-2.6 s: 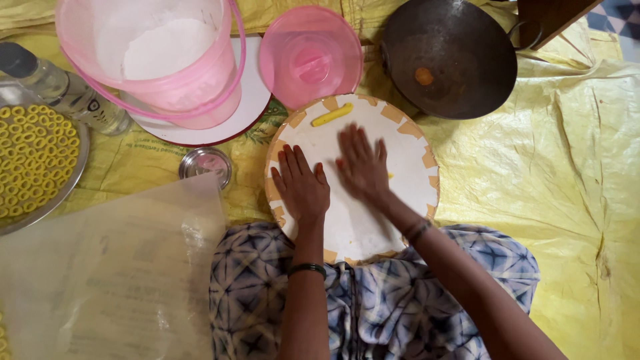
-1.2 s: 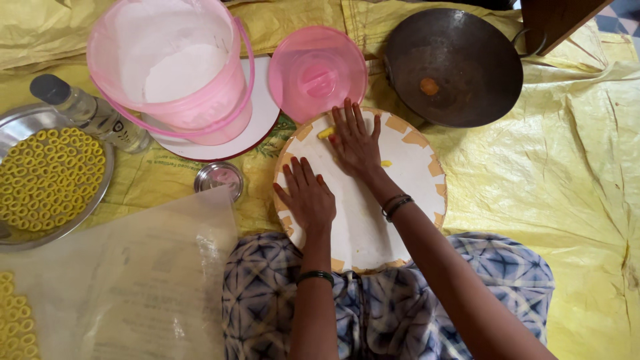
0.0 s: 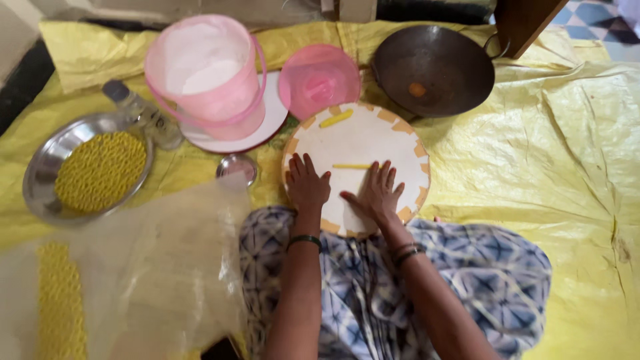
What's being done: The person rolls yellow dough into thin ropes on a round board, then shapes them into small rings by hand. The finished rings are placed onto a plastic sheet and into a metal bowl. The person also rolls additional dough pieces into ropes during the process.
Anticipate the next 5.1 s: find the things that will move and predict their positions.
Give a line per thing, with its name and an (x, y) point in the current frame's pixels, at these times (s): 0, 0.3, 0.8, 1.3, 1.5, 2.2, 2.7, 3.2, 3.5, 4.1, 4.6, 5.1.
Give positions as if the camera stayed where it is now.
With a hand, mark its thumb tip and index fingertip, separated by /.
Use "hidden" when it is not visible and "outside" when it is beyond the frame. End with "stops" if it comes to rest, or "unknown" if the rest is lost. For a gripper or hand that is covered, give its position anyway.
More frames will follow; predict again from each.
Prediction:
thin yellow dough rope: (356, 167) (350, 169) (351, 169) (348, 163) (349, 154) (350, 158) (358, 177) (348, 157) (353, 171) (350, 158) (361, 167) (373, 161)
left hand: (329, 174)/(304, 155) (340, 220)/(312, 186) (331, 189)/(312, 161) (321, 174)/(312, 154) (319, 172)/(310, 153) (317, 171)/(309, 151) (317, 169)/(310, 150) (317, 168)/(310, 151) (318, 163)/(302, 150) stops
right hand: (340, 195)/(379, 163) (334, 200)/(374, 159) (335, 197)/(376, 157) (349, 146)/(362, 129) (347, 128)/(359, 110) (349, 136)/(357, 117) (363, 174)/(365, 151) (325, 142)/(331, 119) (335, 186)/(334, 163) (328, 160)/(326, 137) (368, 165)/(367, 160) (343, 133)/(342, 117)

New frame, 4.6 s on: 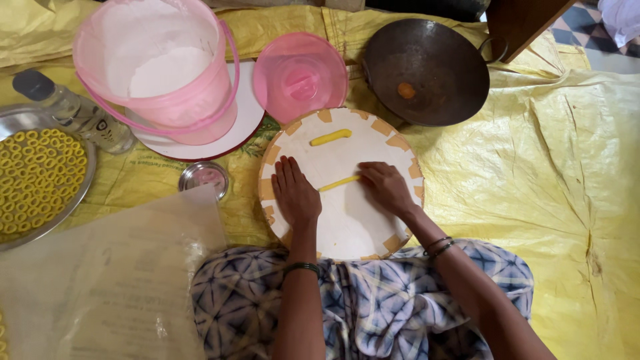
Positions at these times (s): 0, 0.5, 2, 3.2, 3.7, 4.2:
thin yellow dough rope: (351, 179) (365, 173) (371, 186) (357, 165) (363, 192) (362, 179)
right hand: (361, 180)/(359, 173) (332, 139)/(332, 122) (325, 192)/(319, 167) (345, 130)/(354, 105) (354, 184)/(353, 159) (352, 160)/(355, 135)

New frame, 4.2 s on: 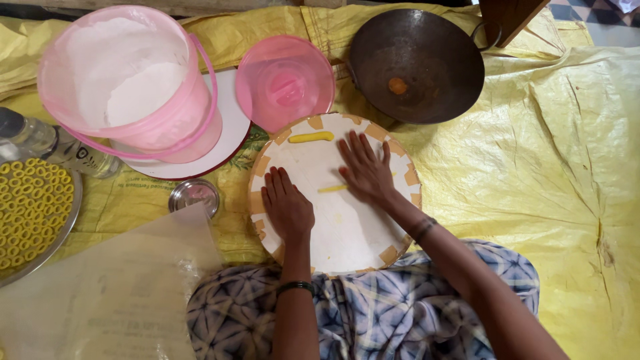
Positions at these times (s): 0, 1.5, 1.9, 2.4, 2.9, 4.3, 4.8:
thin yellow dough rope: (354, 184) (354, 172) (361, 196) (357, 167) (365, 194) (361, 187) (355, 182)
short thick yellow dough roll: (311, 137) (311, 137) (311, 137) (311, 137) (315, 167) (306, 153) (301, 147)
right hand: (341, 167)/(343, 140) (348, 141)/(348, 117) (364, 182)/(359, 157) (327, 140)/(334, 113) (336, 207)/(334, 178) (310, 174)/(311, 145) (311, 155)/(308, 144)

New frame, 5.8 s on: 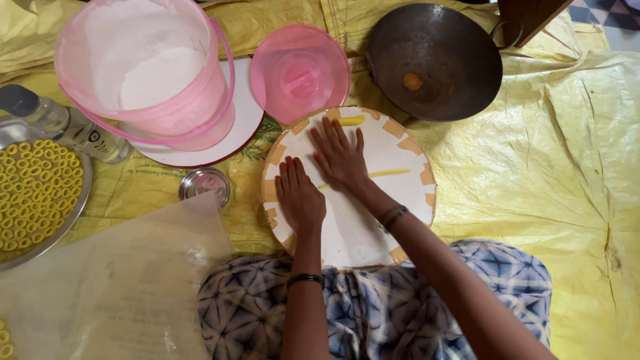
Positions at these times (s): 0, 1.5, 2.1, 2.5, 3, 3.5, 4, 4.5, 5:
thin yellow dough rope: (366, 175) (358, 180) (364, 199) (355, 177) (358, 196) (361, 185) (362, 176) (366, 210) (364, 172)
left hand: (306, 179)/(295, 160) (306, 171)/(282, 157) (317, 171)/(288, 157) (320, 174)/(289, 159) stops
right hand: (315, 156)/(314, 129) (298, 166)/(296, 140) (336, 204)/(330, 176) (339, 144)/(341, 115) (352, 180)/(348, 154) (355, 160)/(358, 133) (358, 146)/(361, 120) (374, 197)/(368, 170) (361, 141)/(362, 117)

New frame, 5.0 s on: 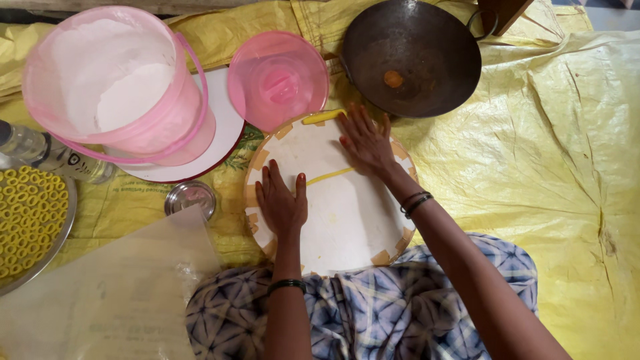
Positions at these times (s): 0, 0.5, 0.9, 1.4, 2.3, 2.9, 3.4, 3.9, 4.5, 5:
thin yellow dough rope: (348, 170) (352, 197) (347, 180) (342, 191) (326, 183) (325, 202) (327, 198) (325, 188) (332, 208) (331, 194)
left hand: (302, 175)/(271, 161) (296, 175)/(275, 160) (277, 182)/(268, 161) (260, 181)/(266, 161) (248, 188)/(252, 164) (244, 185)/(251, 161) (246, 186)/(250, 162) (243, 186)/(247, 160) (249, 185)/(254, 161) (249, 187)/(253, 161)
right hand: (341, 139)/(342, 114) (361, 179)/(358, 153) (302, 174)/(300, 145) (296, 201)/(290, 171) (273, 167)/(273, 139) (274, 208)/(270, 179) (273, 203)/(268, 174) (271, 183)/(265, 155) (299, 209)/(294, 181) (292, 185)/(290, 155)

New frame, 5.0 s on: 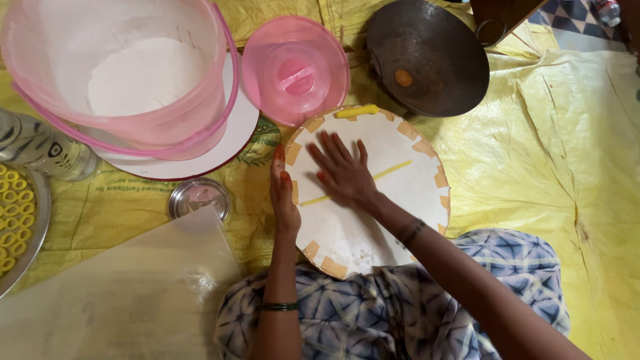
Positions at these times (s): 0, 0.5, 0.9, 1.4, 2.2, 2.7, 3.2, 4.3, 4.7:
thin yellow dough rope: (356, 184) (352, 173) (357, 186) (344, 167) (339, 167) (352, 198) (345, 177) (365, 190) (353, 164)
left hand: (283, 174)/(277, 148) (279, 174)/(275, 148) (276, 172)/(274, 149) (268, 175)/(270, 149) (259, 174)/(262, 148) (260, 175)/(265, 150) (266, 176)/(263, 150) (280, 173)/(279, 147) (283, 172)/(280, 146)
right hand: (316, 175)/(312, 144) (309, 147)/(308, 118) (306, 196)/(298, 165) (284, 151)/(282, 118) (276, 156)/(274, 126) (294, 218)/(284, 189) (307, 158)/(306, 126) (338, 193)/(330, 165) (324, 128)/(322, 98)

